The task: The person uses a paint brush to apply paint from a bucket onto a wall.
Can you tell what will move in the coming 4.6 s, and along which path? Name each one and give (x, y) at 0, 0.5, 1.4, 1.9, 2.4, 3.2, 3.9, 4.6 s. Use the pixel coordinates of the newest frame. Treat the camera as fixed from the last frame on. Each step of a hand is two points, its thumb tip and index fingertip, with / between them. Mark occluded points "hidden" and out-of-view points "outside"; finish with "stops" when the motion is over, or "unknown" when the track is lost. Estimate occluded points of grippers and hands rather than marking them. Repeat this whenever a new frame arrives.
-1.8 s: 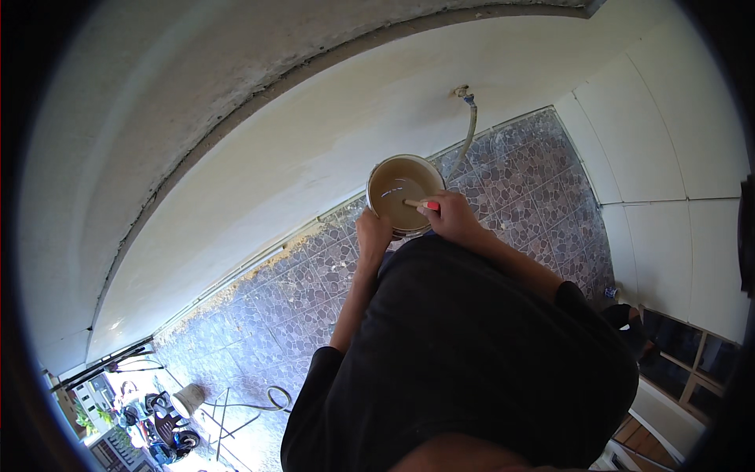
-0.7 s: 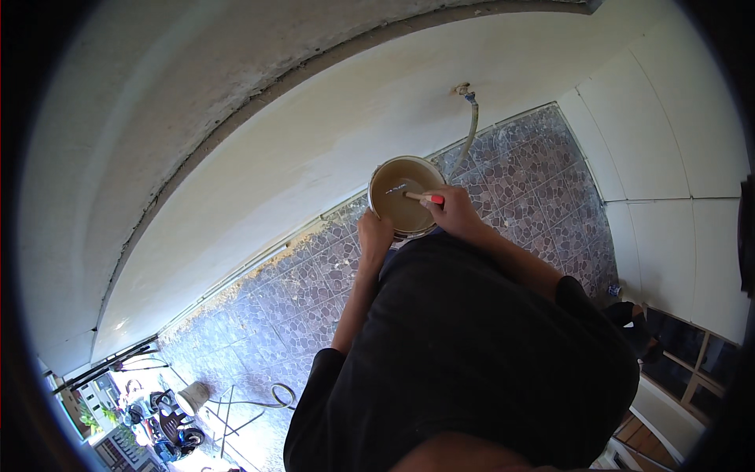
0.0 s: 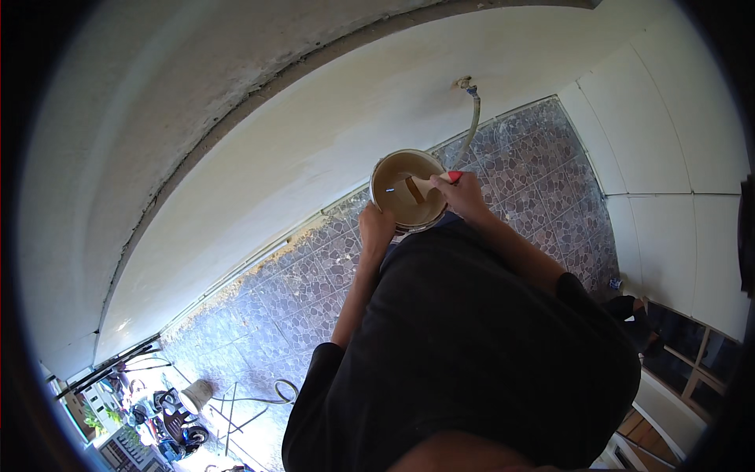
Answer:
white paint bucket: (409, 190) (403, 188) (394, 189) (388, 194) (383, 196) (387, 194) (383, 197) (381, 198)
paint brush with red-tipped handle: (422, 186) (434, 188) (453, 131) (458, 100) (454, 98) (450, 107) (446, 94) (472, 82)
left hand: (385, 206)/(381, 207) (379, 205)/(375, 206) (371, 206)/(369, 209) (366, 212)/(364, 216) (363, 214)/(361, 218) (363, 209)/(361, 215) (362, 215)/(360, 219) (359, 216)/(358, 220)
right hand: (436, 180)/(440, 188) (456, 174)/(452, 183) (458, 148)/(453, 148) (447, 118)/(446, 110) (442, 112)/(442, 102) (440, 121)/(441, 112) (439, 101)/(439, 99) (471, 88)/(473, 80)

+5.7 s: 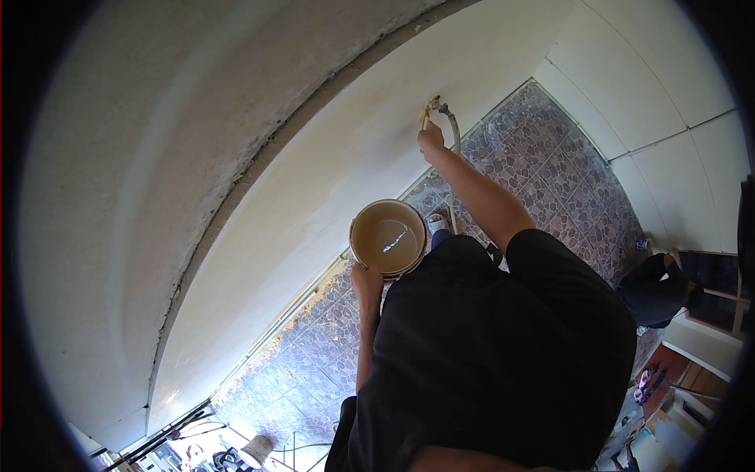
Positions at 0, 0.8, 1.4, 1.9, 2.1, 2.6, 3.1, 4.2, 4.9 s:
paint brush with red-tipped handle: (425, 120) (455, 92) (442, 90) (444, 83) (394, 147) (437, 89) (442, 80) (423, 85) (379, 161)
right hand: (426, 128)/(421, 121) (429, 112)/(438, 97) (428, 110)/(433, 97) (438, 99)/(442, 88) (405, 157)/(402, 147) (435, 108)/(433, 101) (443, 99)/(445, 90) (424, 103)/(426, 94) (394, 171)/(391, 161)

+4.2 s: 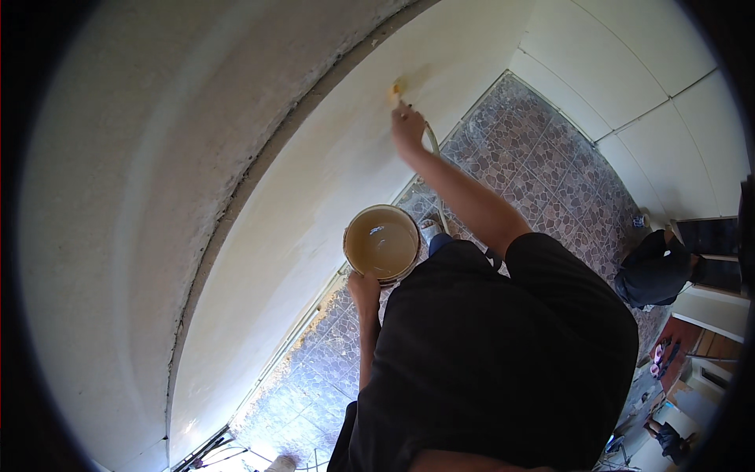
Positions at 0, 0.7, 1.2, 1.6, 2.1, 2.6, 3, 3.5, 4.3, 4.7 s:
white paint bucket: (382, 244) (381, 250) (370, 259) (361, 263) (355, 269) (359, 268) (359, 268) (363, 265) (356, 272) (352, 264)
paint brush with red-tipped handle: (396, 94) (361, 176) (368, 176) (410, 124) (397, 136) (398, 128) (412, 138) (405, 132) (377, 193) (368, 197)
left hand: (368, 266)/(368, 270) (368, 273)/(369, 277) (360, 286)/(362, 287) (349, 297)/(351, 297) (349, 294)/(351, 297) (351, 296)/(353, 296) (352, 296)/(353, 297) (353, 299)/(354, 301) (349, 298)/(353, 302) (343, 290)/(345, 293)
right hand: (399, 113)/(401, 103) (377, 184)/(373, 174) (383, 182)/(380, 170) (397, 146)/(397, 136) (397, 151)/(399, 142) (397, 140)/(395, 142) (401, 153)/(398, 147) (394, 160)/(391, 155) (389, 205)/(390, 196) (387, 209)/(385, 194)

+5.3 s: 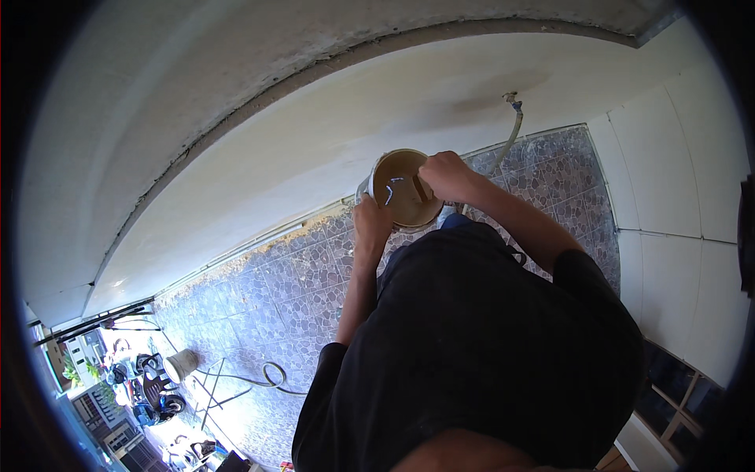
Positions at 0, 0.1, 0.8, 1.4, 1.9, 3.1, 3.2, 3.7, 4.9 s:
white paint bucket: (403, 189) (404, 190) (411, 197) (410, 196) (411, 198) (416, 198) (417, 197) (423, 198) (424, 192)
paint brush with red-tipped handle: (420, 186) (416, 194) (409, 191) (415, 207) (418, 208) (425, 212) (426, 211) (431, 213) (447, 184)
left hand: (379, 205)/(371, 203) (380, 205)/(373, 203) (388, 212)/(380, 210) (389, 210)/(382, 211) (392, 212)/(382, 213) (395, 213)/(386, 212) (395, 212)/(387, 210) (401, 211)/(391, 210) (401, 206)/(394, 207)
right hand: (436, 183)/(436, 180) (427, 188)/(426, 184) (425, 192)/(429, 189) (425, 200)/(428, 200) (426, 211)/(433, 209) (437, 216)/(441, 213) (434, 211)/(440, 208) (439, 212)/(446, 208) (465, 191)/(459, 194)

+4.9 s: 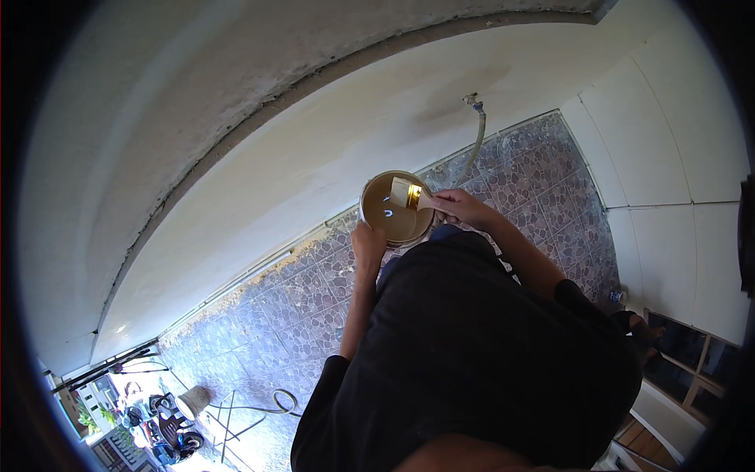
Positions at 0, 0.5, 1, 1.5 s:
white paint bucket: (396, 209) (382, 217) (351, 242) (324, 263)
paint brush with red-tipped handle: (416, 198) (431, 148) (364, 178) (351, 167)
left hand: (375, 226)/(370, 228) (364, 237)/(361, 242) (337, 268)/(339, 271) (314, 291)/(316, 293)
right hand: (435, 202)/(430, 206) (430, 160)/(428, 150) (371, 185)/(370, 174) (349, 177)/(353, 165)

